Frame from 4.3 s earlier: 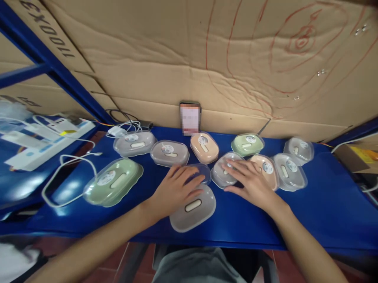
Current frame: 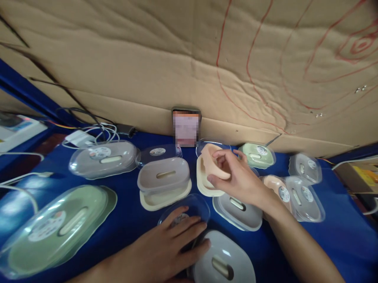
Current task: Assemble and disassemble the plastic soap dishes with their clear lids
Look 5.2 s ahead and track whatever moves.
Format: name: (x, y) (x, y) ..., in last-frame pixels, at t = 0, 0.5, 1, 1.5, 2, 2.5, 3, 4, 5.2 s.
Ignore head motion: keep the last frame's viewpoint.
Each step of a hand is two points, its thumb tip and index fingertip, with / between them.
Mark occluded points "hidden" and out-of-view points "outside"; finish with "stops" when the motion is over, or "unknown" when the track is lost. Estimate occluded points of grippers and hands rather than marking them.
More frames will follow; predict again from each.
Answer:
gray slotted soap tray: (223, 263) (216, 248) (221, 247) (238, 258) (247, 272) (246, 274) (255, 282) (242, 155) (242, 155)
cream soap dish base: hidden hidden (206, 279) (203, 251) (207, 252) (202, 247) (203, 242) (213, 154) (213, 154)
gray slotted soap tray: (237, 208) (237, 208) (237, 208) (237, 208) (237, 208) (237, 208) (237, 208) (229, 216) (224, 216)
green slotted soap tray: (258, 156) (255, 156) (257, 159) (253, 158) (257, 155) (262, 169) stops
clear soap dish lid: (260, 153) (258, 152) (262, 155) (268, 155) (260, 145) stops
peach slotted soap tray: (278, 193) (278, 193) (278, 193) (278, 193) (278, 193) (284, 214) (284, 214) (280, 209) (249, 199)
clear soap dish lid: (282, 193) (282, 193) (282, 193) (282, 193) (282, 193) (293, 212) (293, 210) (275, 224) (275, 224)
gray slotted soap tray: (304, 200) (304, 200) (304, 200) (304, 200) (304, 200) (304, 200) (304, 200) (304, 200) (296, 190)
left hand: (195, 282)/(210, 245) (198, 282)/(195, 253) (194, 262)/(200, 253) (194, 277)/(202, 275) outside/(215, 281) outside outside (230, 240)/(242, 232) (228, 238)/(235, 225)
right hand: (210, 177)/(212, 160) (263, 160)/(255, 149) (266, 158)/(258, 147) (258, 167)/(249, 158) (276, 159)/(268, 152) (281, 224)/(285, 199) (283, 225)/(283, 208) (275, 230)/(275, 209) (290, 195)/(292, 188)

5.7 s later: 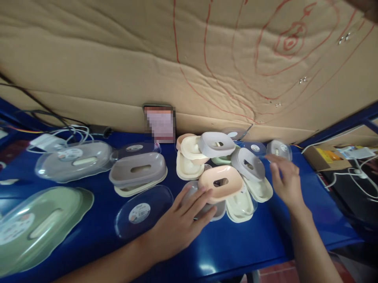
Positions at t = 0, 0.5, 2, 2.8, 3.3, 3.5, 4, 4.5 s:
gray slotted soap tray: (138, 169) (138, 169) (138, 169) (147, 169) stops
gray slotted soap tray: (247, 164) (247, 164) (247, 164) (258, 180) (258, 179) (257, 178) (263, 178) (263, 178)
gray slotted soap tray: (279, 151) (273, 158) (256, 148) (252, 147) stops
clear soap dish lid: (281, 148) (276, 155) (291, 164) stops
green slotted soap tray: (39, 226) (39, 226) (39, 226) (39, 226) (45, 224) (44, 230) (166, 207) (223, 177)
clear soap dish lid: (26, 224) (26, 224) (26, 224) (26, 224) (35, 221) (34, 227) (162, 196) (222, 151)
left hand: (204, 219)/(214, 208) (204, 222)/(212, 211) (203, 220)/(213, 212) (142, 180)/(146, 171) (48, 232)/(50, 198) (40, 244)/(39, 219) (143, 206)/(157, 187) (229, 158)/(233, 147)
right hand: (270, 164)/(263, 157) (281, 160)/(286, 155) (268, 161)/(264, 152) (258, 168)/(252, 159) (252, 175)/(246, 166) (252, 177)/(245, 169) (184, 211)/(159, 225) (238, 178)/(229, 171)

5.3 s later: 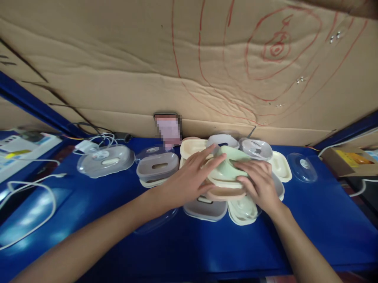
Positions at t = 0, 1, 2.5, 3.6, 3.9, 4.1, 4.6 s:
clear soap dish lid: (157, 220) (157, 220) (157, 220) (154, 214) (150, 207) stops
gray slotted soap tray: (205, 204) (205, 204) (204, 214) (311, 221) stops
cream soap dish base: hidden hidden hidden (200, 237) (185, 240) (189, 238) (177, 261)
peach slotted soap tray: (224, 193) (224, 193) (224, 193) (224, 193) (224, 193) (221, 192) (183, 240)
green slotted soap tray: (229, 165) (234, 152) stops
cream soap dish base: (226, 182) (225, 170) stops
gray slotted soap tray: (107, 161) (113, 214) (133, 146) (125, 151) stops
clear soap dish lid: (103, 156) (108, 175) (111, 170) stops
left hand: (217, 184)/(229, 158) (114, 177)/(114, 164) (122, 173)/(114, 153) (149, 237)/(162, 219) (156, 247)/(170, 233) (173, 267)/(181, 252) (170, 261)/(178, 246)
right hand: (237, 179)/(233, 167) (120, 247)/(104, 236) (205, 239)/(199, 222) (277, 242)/(275, 222) (202, 264)/(190, 249) (227, 213)/(224, 197) (188, 274)/(167, 266)

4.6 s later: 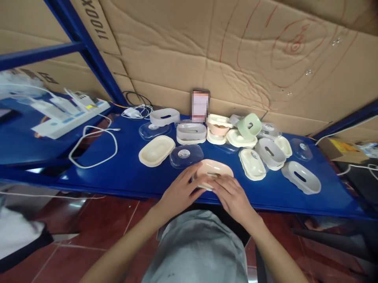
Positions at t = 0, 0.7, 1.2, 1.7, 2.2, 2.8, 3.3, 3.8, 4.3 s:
clear soap dish lid: (186, 155) (195, 154) (215, 173) (212, 173) (215, 176) (341, 173) (332, 178) stops
gray slotted soap tray: (301, 178) (301, 178) (301, 178) (301, 178) (301, 178) (301, 178) (301, 176) (218, 188) (207, 169)
cream soap dish base: (208, 186) (210, 187) hidden hidden hidden hidden hidden hidden (329, 195)
peach slotted soap tray: (214, 172) (211, 176) (214, 177) (212, 177) (214, 180) (338, 175) (330, 180) stops
cream soap dish base: (252, 164) (252, 164) (252, 164) (252, 164) (252, 164) (252, 164) (252, 164) (252, 164) (238, 171)
left hand: (203, 187)/(209, 177) (190, 162)/(195, 153) (208, 187)/(217, 180) (205, 187)/(210, 173) (205, 189)/(213, 174) (204, 186)/(207, 176) (204, 185)/(206, 179) (209, 204)/(215, 188) (198, 184)/(205, 174)
right hand: (217, 192)/(206, 182) (216, 189)/(223, 168) (222, 189)/(220, 173) (220, 189)/(215, 175) (220, 188)/(220, 170) (330, 172)/(358, 174) (300, 182)/(307, 178) (230, 203)/(226, 191) (242, 188)/(237, 181)

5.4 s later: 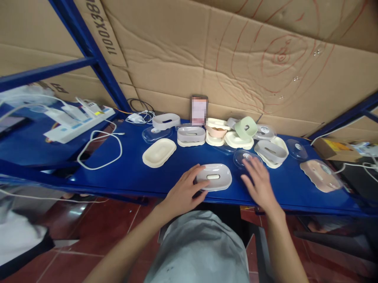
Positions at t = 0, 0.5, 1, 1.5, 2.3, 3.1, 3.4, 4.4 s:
gray slotted soap tray: (213, 177) (213, 177) (211, 178) (263, 173) (272, 174) stops
gray slotted soap tray: (191, 134) (191, 134) (191, 134) (191, 134) (193, 136) (216, 170) stops
clear soap dish lid: (245, 160) (213, 173) (212, 173) (265, 170) (274, 170) stops
cream soap dish base: (159, 153) (159, 153) (159, 153) (168, 155) (213, 172) (216, 182) (211, 183) (211, 184)
left hand: (204, 191)/(210, 185) (203, 189)/(204, 166) (204, 190)/(206, 171) (165, 169)/(166, 166) (189, 148)/(193, 141) (209, 185)/(214, 181) (192, 151)/(198, 145) (186, 133)/(186, 131)
right hand: (240, 178)/(239, 163) (227, 187)/(223, 174) (221, 191)/(214, 178) (264, 188)/(265, 174) (219, 188)/(215, 178) (223, 184)/(220, 173) stops

